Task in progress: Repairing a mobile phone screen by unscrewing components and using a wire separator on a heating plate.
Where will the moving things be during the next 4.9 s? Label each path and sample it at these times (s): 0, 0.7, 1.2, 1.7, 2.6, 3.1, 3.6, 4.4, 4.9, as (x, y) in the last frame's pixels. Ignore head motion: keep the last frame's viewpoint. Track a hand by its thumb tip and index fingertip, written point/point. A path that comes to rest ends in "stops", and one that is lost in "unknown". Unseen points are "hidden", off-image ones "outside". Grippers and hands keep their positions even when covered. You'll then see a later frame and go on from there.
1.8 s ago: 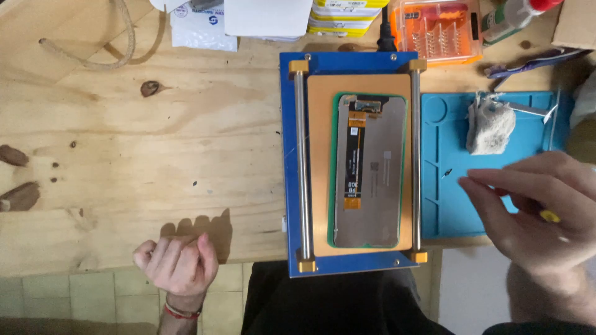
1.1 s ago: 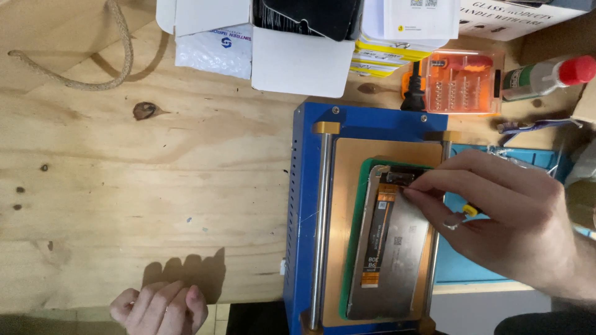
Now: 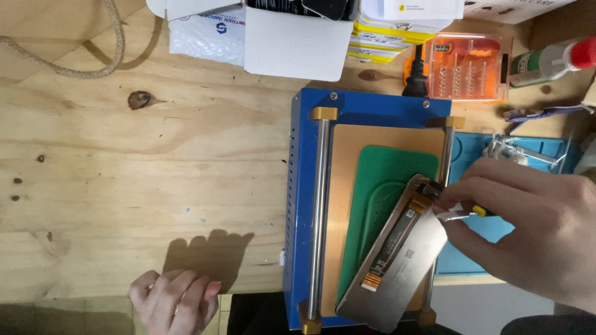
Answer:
yellow and black pry tool: (481, 211) (441, 154) (415, 149) (415, 136) (569, 223) (562, 210) (473, 194) (473, 198) hidden
left hand: (215, 278)/(206, 278) (211, 280)/(204, 279) (213, 278)/(205, 280) (212, 280)/(204, 280) (211, 279)/(204, 278) (198, 285)/(192, 281) (155, 282)/(156, 279) (116, 301)/(131, 290) (108, 314)/(122, 308)
right hand: (444, 214)/(447, 209) (410, 152)/(409, 153) (418, 153)/(405, 146) (414, 143)/(403, 133) (470, 216)/(471, 186) (474, 193)/(483, 187) (430, 209)/(426, 180) (446, 207)/(454, 196) (434, 200)/(448, 191)

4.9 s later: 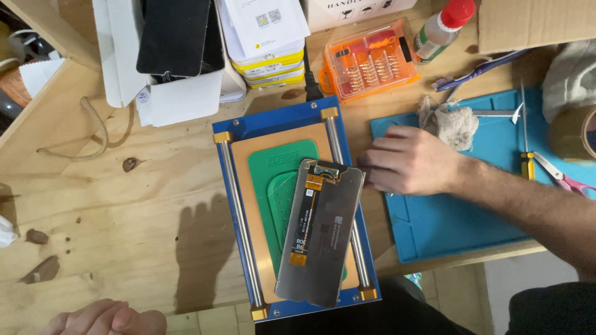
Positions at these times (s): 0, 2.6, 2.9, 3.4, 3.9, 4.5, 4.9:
short metal rod: hidden hidden hidden (139, 119) (185, 147) stops
small white wire spool: hidden hidden hidden (5, 327) (36, 296) stops
left hand: (108, 318)/(124, 315) outside (9, 315)/(10, 307) (27, 313)/outside (96, 318)/(75, 293) (283, 265)/(271, 184) (287, 263)/(275, 181)
right hand: (359, 182)/(373, 170) (187, 159)/(188, 163) (189, 149)/(195, 148) (219, 155)/(193, 170) (361, 241)/(349, 178) (326, 252)/(309, 179) (328, 252)/(313, 175)

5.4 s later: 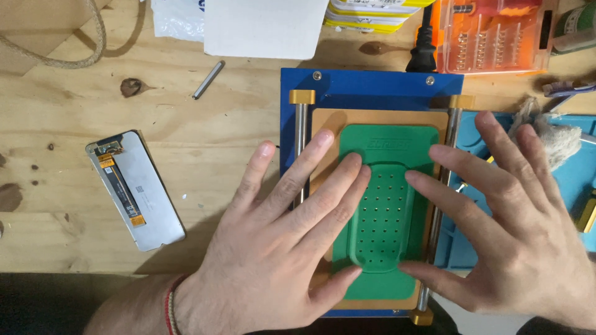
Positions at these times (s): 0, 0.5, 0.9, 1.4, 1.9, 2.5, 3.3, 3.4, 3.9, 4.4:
green perforated silicone mat: (383, 214) (384, 215) (388, 221) (384, 213) (378, 219) (385, 228) (386, 232) (382, 230) (384, 225) (385, 225)
left hand: (360, 270)/(366, 174) (368, 290)/(369, 208) (366, 295)/(369, 231) (357, 291)/(357, 214) (353, 278)/(350, 203) (375, 330)/(358, 244) (380, 300)/(377, 202) (375, 288)/(375, 195) (372, 276)/(374, 188) (373, 280)/(377, 191)
right hand: (405, 273)/(419, 177) (423, 304)/(419, 203) (440, 330)/(425, 223) (426, 322)/(414, 209) (429, 320)/(415, 197) outside/(417, 241) (415, 283)/(435, 200) (401, 267)/(416, 188) (400, 258)/(414, 179) (399, 270)/(410, 192)

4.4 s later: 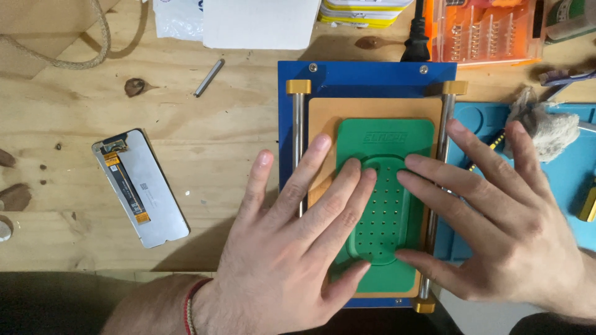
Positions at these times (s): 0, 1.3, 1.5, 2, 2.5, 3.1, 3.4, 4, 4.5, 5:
green perforated silicone mat: (380, 207) (382, 224) (380, 210) (375, 203) (373, 199) (357, 199) (366, 207) (364, 199) (373, 198) (377, 211)
left hand: (370, 263)/(371, 174) (360, 276)/(338, 247) (352, 214)/(326, 222) (357, 211)/(325, 210) (350, 190)/(320, 210) (332, 197)/(333, 195) (333, 224)/(374, 175) (350, 229)/(349, 167) (354, 245)/(366, 166) (353, 239)/(355, 168)
right hand: (396, 256)/(405, 177) (487, 262)/(486, 228) (458, 237)/(444, 212) (439, 222)/(413, 195) (416, 217)/(417, 189) (444, 215)/(430, 195) (442, 230)/(428, 203) (392, 225)/(390, 178) (434, 226)/(463, 209) (527, 184)/(524, 155)

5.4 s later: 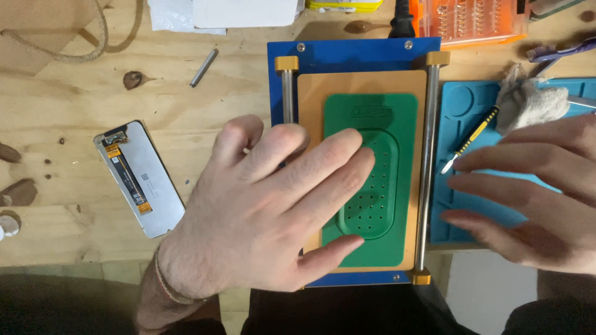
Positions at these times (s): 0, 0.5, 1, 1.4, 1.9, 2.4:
left hand: (364, 233)/(359, 155) (357, 233)/(348, 131) (362, 249)/(360, 144) (365, 244)/(361, 136) (349, 240)/(350, 133) (367, 260)/(347, 143)
right hand: (450, 221)/(450, 177) (405, 222)/(407, 133) (411, 234)/(417, 142) (421, 244)/(434, 143) (383, 227)/(384, 138) (391, 242)/(392, 148)

